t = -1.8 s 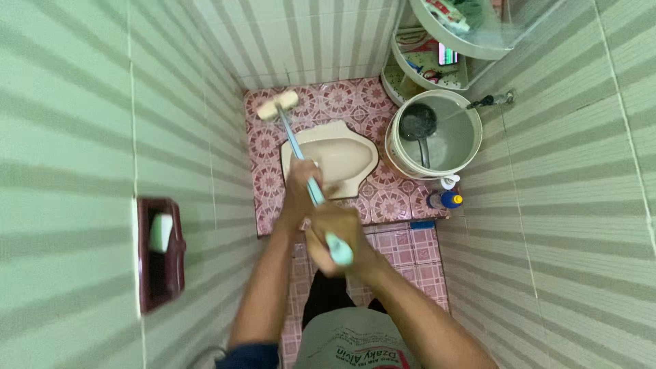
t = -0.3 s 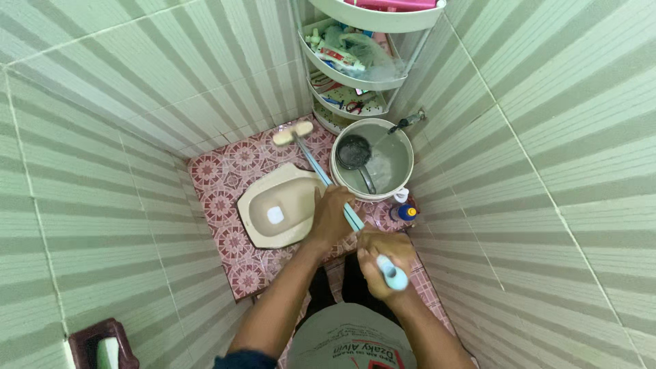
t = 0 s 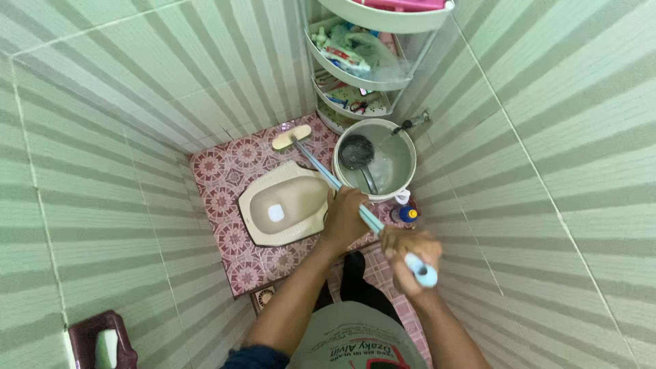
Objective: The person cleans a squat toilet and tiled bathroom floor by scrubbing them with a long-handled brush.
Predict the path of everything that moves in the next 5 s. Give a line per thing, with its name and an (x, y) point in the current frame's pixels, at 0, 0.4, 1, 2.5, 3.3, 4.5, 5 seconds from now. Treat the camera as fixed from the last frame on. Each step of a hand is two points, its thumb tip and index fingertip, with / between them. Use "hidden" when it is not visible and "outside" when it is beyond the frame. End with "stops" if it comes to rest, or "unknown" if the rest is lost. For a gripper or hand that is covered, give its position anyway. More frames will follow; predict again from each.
long-handled light blue scrub brush: (363, 211) (318, 215) (265, 245) (360, 208) (257, 249) (237, 264) outside
left hand: (376, 216)/(366, 214) (340, 214)/(331, 216) (293, 232)/(279, 245) (383, 210)/(366, 210) (284, 234)/(270, 245) (267, 248)/(254, 257) (360, 340)/(346, 353)
right hand: (389, 252)/(402, 265) (340, 250)/(359, 262) (275, 290)/(294, 296) (383, 244)/(400, 259) (270, 301)/(287, 305) (245, 324)/(262, 326) outside

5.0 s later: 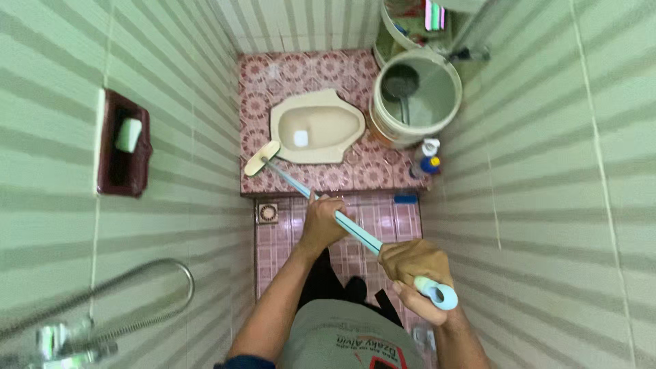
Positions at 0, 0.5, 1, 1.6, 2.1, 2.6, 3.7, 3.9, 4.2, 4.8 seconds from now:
long-handled light blue scrub brush: (343, 220) (435, 276) (384, 206) (388, 149) (379, 147) (391, 138) (342, 177) (363, 203) (372, 269) (408, 331)
left hand: (354, 215)/(338, 220) (433, 268)/(420, 265) (373, 205)/(365, 204) (377, 164)/(367, 167) (358, 166)/(352, 168) (374, 157)/(369, 161) (344, 190)/(337, 188) (360, 209)/(351, 208) (361, 252)/(352, 247) (405, 303)/(389, 295)
right hand: (400, 291)/(424, 287) outside (478, 271)/(500, 272) (494, 135)/(498, 143) (480, 118)/(495, 130) (486, 109)/(510, 113) (424, 196)/(443, 206) (457, 264)/(478, 264) outside outside

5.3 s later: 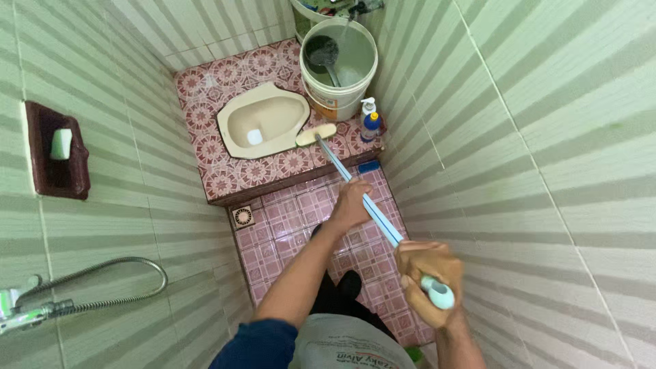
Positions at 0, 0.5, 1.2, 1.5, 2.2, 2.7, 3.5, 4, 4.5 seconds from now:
long-handled light blue scrub brush: (372, 209) (267, 200) (183, 55) (211, 29) (272, 18) (289, 7) (192, 49) (204, 45) (267, 17)
left hand: (381, 208)/(364, 201) (286, 193)/(278, 201) (230, 69)/(216, 67) (247, 51)/(227, 49) (297, 51)/(288, 44) (313, 32)/(304, 31) (225, 63)/(210, 69) (244, 68)/(224, 69) (299, 46)/(284, 43)
right hand: (405, 283)/(426, 288) (293, 254)/(309, 252) (160, 71)/(174, 74) (197, 41)/(213, 43) (260, 24)/(275, 31) (295, 0)/(311, 6) (190, 66)/(204, 63) (185, 63)/(199, 62) (253, 17)/(265, 25)

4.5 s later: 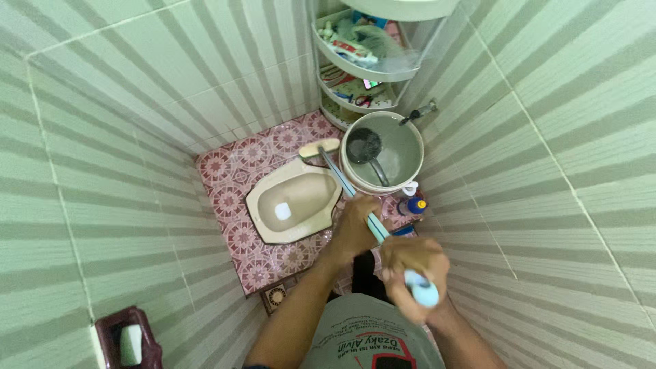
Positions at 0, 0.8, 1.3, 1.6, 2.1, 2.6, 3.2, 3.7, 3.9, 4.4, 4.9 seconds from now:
long-handled light blue scrub brush: (373, 221) (373, 207) (294, 230) (272, 250) (244, 241) (266, 271) outside (450, 363) (434, 368) (466, 353) (496, 347)
left hand: (391, 223)/(376, 222) (381, 208)/(377, 201) (313, 223)/(303, 231) (297, 237)/(284, 250) (273, 228)/(260, 239) (291, 253)/(277, 262) (450, 346)/(426, 340) (421, 328)/(411, 328) (409, 331)/(399, 331) (433, 324)/(426, 321) (464, 348)/(466, 318)
right hand: (392, 271)/(408, 281) (408, 248)/(427, 250) (325, 271)/(341, 266) (295, 302)/(311, 299) (249, 288)/(265, 286) (280, 334)/(296, 330) outside outside outside outside (568, 359)/outside

